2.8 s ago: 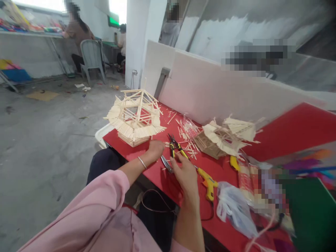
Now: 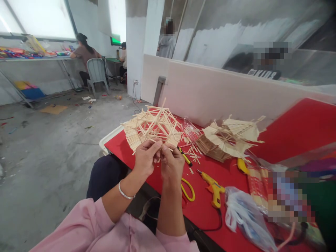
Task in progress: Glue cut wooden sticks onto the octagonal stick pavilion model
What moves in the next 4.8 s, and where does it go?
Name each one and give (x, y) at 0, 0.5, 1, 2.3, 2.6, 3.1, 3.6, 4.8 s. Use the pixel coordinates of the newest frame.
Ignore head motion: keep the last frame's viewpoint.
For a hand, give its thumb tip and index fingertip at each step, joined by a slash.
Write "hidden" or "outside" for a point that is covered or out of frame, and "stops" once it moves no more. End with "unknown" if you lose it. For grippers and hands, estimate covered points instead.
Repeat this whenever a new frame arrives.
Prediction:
yellow hot glue gun: (214, 187) (214, 187) (214, 187) (215, 186) (237, 157) (182, 131) (174, 130) (172, 129)
thin cut wooden stick: (161, 143) (160, 138) (159, 136) (154, 143) (156, 146) (153, 143) stops
left hand: (163, 141)/(160, 143) (163, 132)/(160, 140) (160, 131)/(158, 144) (158, 136)/(156, 143) (161, 139)/(159, 141) stops
right hand: (163, 144)/(163, 145) (164, 136)/(161, 142) (163, 133)/(161, 144) (213, 190)/(215, 191) (220, 170)/(222, 172) (171, 140)/(187, 134) (168, 139)/(182, 127) (168, 138)/(180, 126)

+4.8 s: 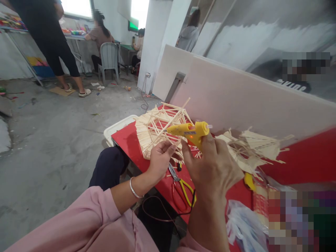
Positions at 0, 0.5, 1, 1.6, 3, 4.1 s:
thin cut wooden stick: (167, 145) (153, 141) (134, 138) hidden hidden hidden
left hand: (179, 143)/(173, 147) (160, 146)/(160, 146) (143, 138)/(142, 139) (159, 135)/(152, 136) stops
right hand: (186, 142)/(203, 131) (187, 141)/(205, 132) (191, 143)/(210, 133) (191, 143)/(208, 133) (191, 143)/(203, 129) (192, 141)/(200, 127)

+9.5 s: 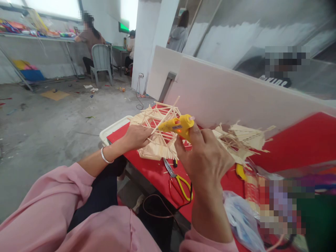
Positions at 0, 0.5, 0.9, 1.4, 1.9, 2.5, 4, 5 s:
yellow hot glue gun: (179, 126) (179, 125) (178, 125) (177, 126) (181, 125) (206, 135) (206, 132) (206, 132)
thin cut wooden stick: hidden hidden hidden hidden hidden (145, 132) (169, 137) (169, 134)
left hand: (152, 134)/(147, 135) (151, 134)/(148, 135) (152, 134)/(147, 135) (151, 134)/(148, 135) (152, 134)/(148, 135) (137, 135)/(139, 132) (174, 135)/(167, 137) (172, 132)/(167, 136)
right hand: (184, 136)/(190, 124) (185, 136)/(189, 123) (184, 138)/(189, 123) (184, 137)/(188, 121) (187, 136)/(194, 122) (207, 145)/(217, 132) (208, 144)/(220, 129) (209, 144)/(219, 126)

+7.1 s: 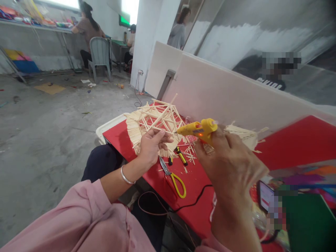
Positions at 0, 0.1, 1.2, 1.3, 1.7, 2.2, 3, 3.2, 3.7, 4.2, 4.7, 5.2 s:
yellow hot glue gun: (200, 130) (201, 130) (201, 131) (200, 130) (201, 130) (211, 134) (207, 201) (204, 197) (211, 204) stops
left hand: (168, 130)/(164, 133) (168, 129)/(163, 133) (167, 129)/(162, 132) (167, 128)/(162, 132) (168, 128)/(162, 132) (169, 127)/(163, 133) (168, 126)/(164, 133) (168, 127)/(163, 134) (168, 128)/(163, 134) (152, 140)/(152, 139) (151, 131)/(151, 125) (150, 130)/(151, 124)
right hand: (203, 142)/(214, 122) (204, 142)/(216, 122) (204, 141)/(212, 125) (204, 140)/(211, 125) (204, 141)/(211, 126) (206, 143)/(219, 133) (206, 210)/(206, 212) (197, 191)/(195, 187) (164, 131)/(158, 133) (164, 127)/(162, 137) stops

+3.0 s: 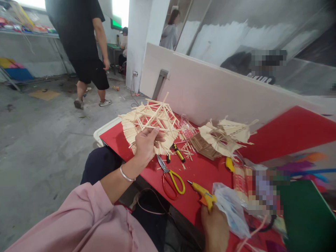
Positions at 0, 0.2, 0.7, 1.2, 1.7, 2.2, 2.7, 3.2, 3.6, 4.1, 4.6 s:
left hand: (162, 125)/(158, 131) (162, 126)/(158, 132) (161, 126)/(158, 132) (147, 139)/(147, 138) (146, 131)/(146, 124) stops
right hand: (206, 205)/(205, 206) (194, 186)/(193, 183) (158, 129)/(153, 132) (158, 126)/(157, 135) (156, 126)/(156, 133) (158, 125)/(157, 134) (158, 124)/(157, 133) (158, 124)/(156, 132) (159, 124)/(156, 132) (160, 123)/(157, 133) (159, 125)/(159, 134)

